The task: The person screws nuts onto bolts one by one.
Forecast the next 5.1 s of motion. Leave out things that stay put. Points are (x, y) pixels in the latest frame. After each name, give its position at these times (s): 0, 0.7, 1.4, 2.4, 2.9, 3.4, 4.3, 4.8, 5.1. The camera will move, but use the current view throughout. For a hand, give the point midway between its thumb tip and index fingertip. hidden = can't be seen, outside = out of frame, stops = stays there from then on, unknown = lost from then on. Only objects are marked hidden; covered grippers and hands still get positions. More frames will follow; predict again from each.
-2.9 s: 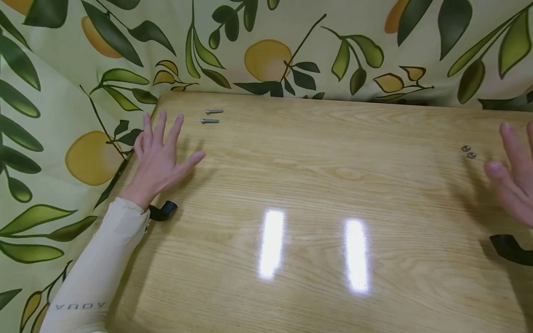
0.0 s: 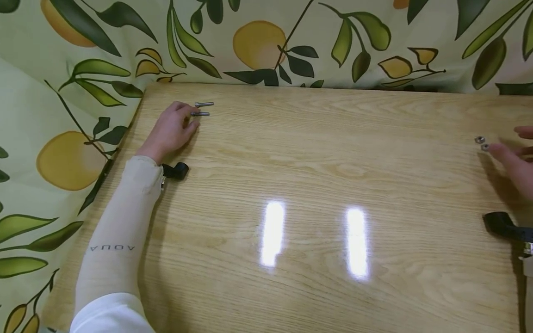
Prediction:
silver bolt: (200, 114) (201, 115) (202, 118) (208, 123) (225, 125) (241, 122) (275, 144) (290, 151) (296, 152)
silver hex nut: (485, 147) (487, 146) hidden (479, 152) (463, 148) (446, 143) (396, 148) (369, 152) (358, 151)
left hand: (199, 115) (198, 115) (198, 116) (202, 123) (221, 126) (236, 123) (268, 142) (283, 150) (290, 151)
right hand: (517, 132) (499, 140) (486, 148) (493, 152) (482, 148) (454, 141) (402, 145) (375, 151) (363, 151)

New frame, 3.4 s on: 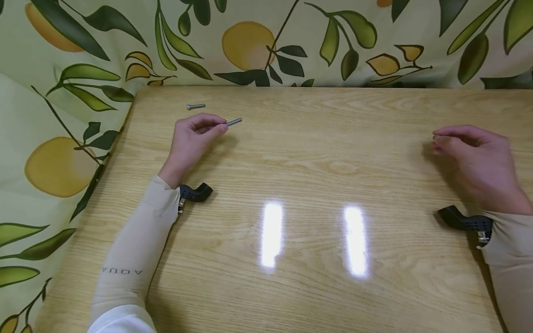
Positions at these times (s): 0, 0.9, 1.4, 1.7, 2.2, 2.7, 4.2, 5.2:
silver bolt: (232, 122) (267, 144) (281, 150) (288, 151) (298, 152) (314, 149) stops
silver hex nut: (434, 138) (386, 143) (359, 148) (348, 148) (330, 150) (327, 149) (326, 154) (323, 152)
left hand: (227, 123) (259, 142) (274, 149) (281, 150) (291, 150) (307, 147) stops
right hand: (442, 135) (391, 141) (365, 147) (354, 148) (334, 149) (330, 149) (330, 146) (327, 151)

